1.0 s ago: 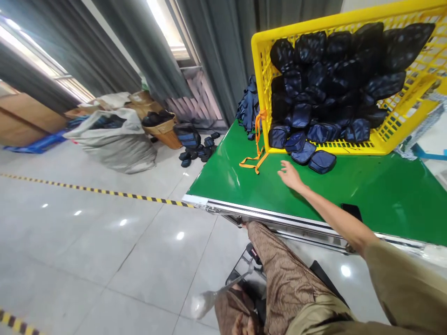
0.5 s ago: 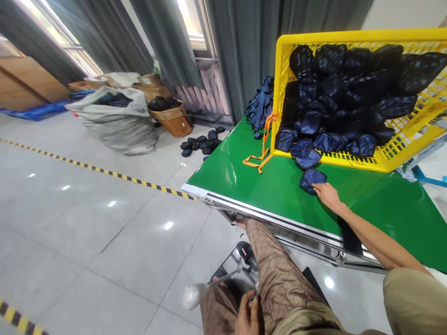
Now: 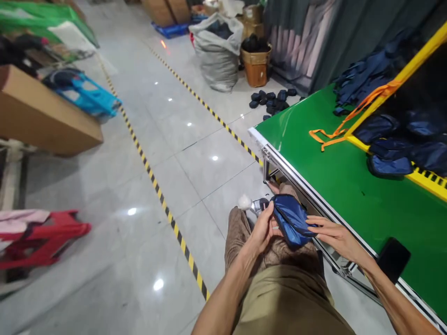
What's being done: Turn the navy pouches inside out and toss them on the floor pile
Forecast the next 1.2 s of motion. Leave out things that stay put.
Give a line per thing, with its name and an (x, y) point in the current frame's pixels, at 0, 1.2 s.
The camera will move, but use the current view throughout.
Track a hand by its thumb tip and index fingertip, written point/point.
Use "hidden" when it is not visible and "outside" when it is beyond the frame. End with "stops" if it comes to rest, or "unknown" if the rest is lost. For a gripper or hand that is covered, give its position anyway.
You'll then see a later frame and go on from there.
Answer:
left hand: (274, 200)/(282, 214) (288, 241)/(288, 253)
right hand: (316, 235)/(307, 230) (308, 205)/(310, 219)

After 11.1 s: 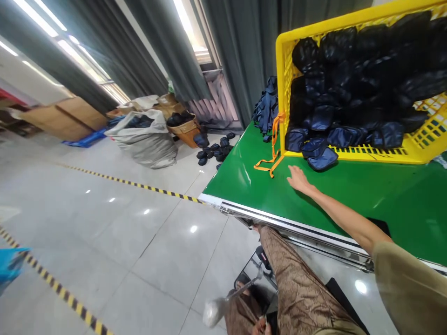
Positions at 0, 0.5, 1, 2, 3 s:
navy pouch: (314, 148) (312, 148) (297, 193) (264, 309) (278, 291)
navy pouch: (323, 160) (326, 159) (321, 190) (312, 208) (312, 208)
right hand: (289, 178)/(288, 167) (312, 168)/(311, 154) (312, 210)/(306, 202) (296, 271)/(293, 263) (290, 251)/(301, 254)

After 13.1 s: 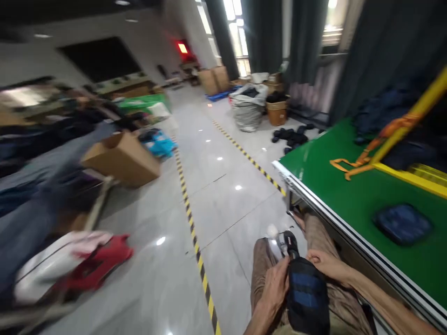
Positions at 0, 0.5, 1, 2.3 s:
navy pouch: (307, 294) (314, 284) hidden hidden
navy pouch: (403, 223) (403, 223) (403, 223) (313, 262)
right hand: (303, 267)/(310, 268) (323, 258)/(328, 263) (345, 190)/(348, 178) (330, 244)/(326, 253)

